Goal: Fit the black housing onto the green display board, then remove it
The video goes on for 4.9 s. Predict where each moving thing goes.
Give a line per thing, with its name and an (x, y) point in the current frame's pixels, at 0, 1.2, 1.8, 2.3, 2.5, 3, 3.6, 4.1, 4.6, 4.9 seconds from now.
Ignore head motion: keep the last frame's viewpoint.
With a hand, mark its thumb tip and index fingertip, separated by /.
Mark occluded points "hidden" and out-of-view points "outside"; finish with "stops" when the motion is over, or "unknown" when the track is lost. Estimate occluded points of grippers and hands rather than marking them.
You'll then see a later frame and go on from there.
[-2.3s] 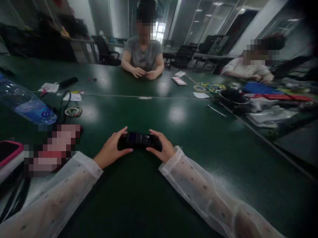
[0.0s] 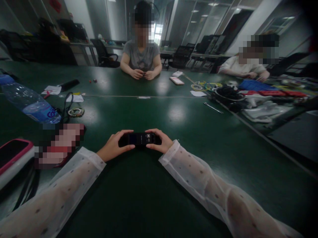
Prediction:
black plastic housing: (141, 139) (141, 137) (140, 137) (141, 136) (142, 135) (149, 126) (160, 125) (160, 125) (158, 122) (148, 128)
right hand: (147, 147)/(147, 132) (147, 145)/(149, 130) (148, 145)/(148, 131) (149, 143)/(149, 128) (149, 142)/(149, 129) (154, 133)/(159, 123) (161, 129)/(169, 123) (160, 130)/(168, 121) (159, 130)/(166, 120) (152, 137)/(156, 122)

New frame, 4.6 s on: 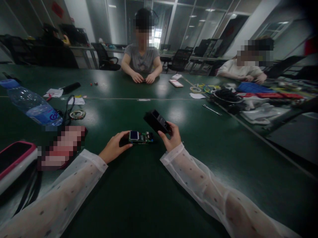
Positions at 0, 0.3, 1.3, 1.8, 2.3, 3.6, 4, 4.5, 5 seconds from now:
black plastic housing: (158, 124) (149, 130) (141, 140) (142, 140) (141, 141) (142, 139) (143, 138) (146, 137) (159, 124)
right hand: (159, 132)/(167, 123) (152, 139)/(157, 125) (149, 148)/(149, 134) (148, 149)/(148, 133) (148, 149)/(148, 135) (150, 147)/(149, 132) (150, 145)/(150, 131) (150, 143)/(152, 131) (160, 130)/(168, 125)

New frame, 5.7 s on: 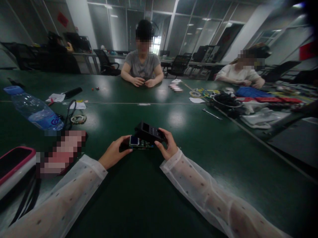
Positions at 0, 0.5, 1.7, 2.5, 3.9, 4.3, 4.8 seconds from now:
black plastic housing: (150, 133) (144, 141) (141, 144) (142, 145) (142, 145) (142, 145) (142, 142)
right hand: (156, 142)/(160, 129) (151, 148)/(150, 134) (148, 154)/(149, 138) (148, 153)/(148, 140) (149, 153)/(149, 138) (149, 152)/(149, 139) (149, 147)/(149, 135)

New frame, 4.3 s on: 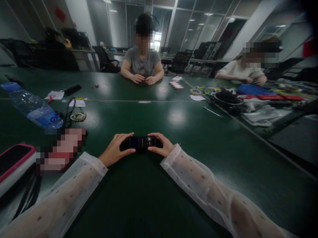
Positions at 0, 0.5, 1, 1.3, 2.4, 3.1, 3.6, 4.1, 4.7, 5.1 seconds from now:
black plastic housing: (142, 142) (143, 139) (142, 140) (143, 140) (159, 130) (159, 130) (152, 129) (144, 139) (142, 143) (142, 143)
right hand: (149, 149)/(149, 136) (149, 144)/(150, 132) (149, 148)/(149, 133) (149, 147)/(150, 134) (160, 135)/(167, 127) (160, 136)/(167, 127) (157, 138)/(162, 126) (149, 146)/(149, 133) (150, 150)/(150, 137) (148, 151)/(149, 136)

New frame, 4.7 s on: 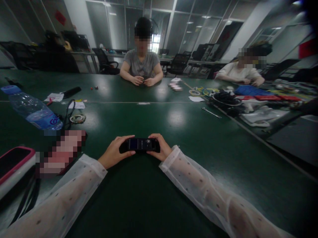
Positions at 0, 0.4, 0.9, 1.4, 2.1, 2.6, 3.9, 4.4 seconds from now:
right hand: (149, 152)/(150, 138) (147, 153)/(148, 138) (148, 152)/(148, 139) (148, 150)/(149, 138) (148, 151)/(149, 136) (149, 150)/(150, 136) (149, 150)/(149, 135) (150, 147)/(151, 132)

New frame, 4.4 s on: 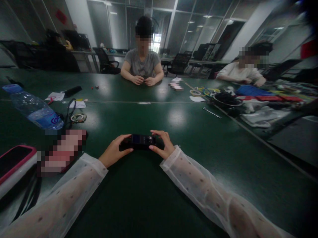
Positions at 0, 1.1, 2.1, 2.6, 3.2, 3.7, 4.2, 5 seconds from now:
black plastic housing: (144, 141) (158, 132) (147, 136) (143, 142) (142, 146) stops
right hand: (150, 146)/(152, 132) (158, 137)/(164, 129) (152, 144)/(156, 131) (149, 149)/(149, 134) (148, 154)/(149, 137) stops

